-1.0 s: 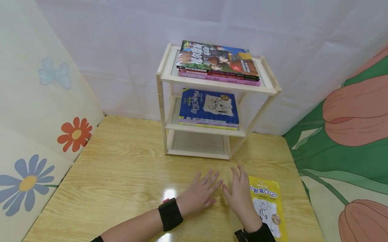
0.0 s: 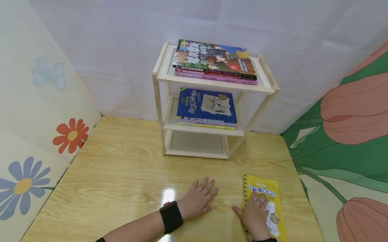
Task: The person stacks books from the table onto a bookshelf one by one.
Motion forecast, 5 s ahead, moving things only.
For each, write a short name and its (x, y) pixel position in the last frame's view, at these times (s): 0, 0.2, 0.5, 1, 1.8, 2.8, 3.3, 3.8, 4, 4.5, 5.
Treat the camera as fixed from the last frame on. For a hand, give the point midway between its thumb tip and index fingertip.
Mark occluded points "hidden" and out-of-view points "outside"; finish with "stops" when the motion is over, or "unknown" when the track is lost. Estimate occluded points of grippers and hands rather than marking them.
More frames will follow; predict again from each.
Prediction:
yellow book with a cartoon drawing: (264, 206) (264, 206) (264, 206) (264, 206) (240, 196) (218, 189) (211, 188) (209, 185) (210, 179) (216, 157) (226, 136)
right hand: (240, 201) (241, 201) (244, 200) (245, 201) (221, 203) (214, 204) (224, 198) (224, 193) (226, 187) (237, 168) (247, 150)

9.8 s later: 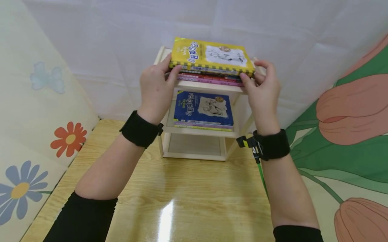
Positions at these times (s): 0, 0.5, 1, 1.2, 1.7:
left hand: (171, 57) (173, 62) (172, 61) (170, 54) (167, 39)
right hand: (244, 65) (237, 70) (239, 68) (249, 58) (250, 48)

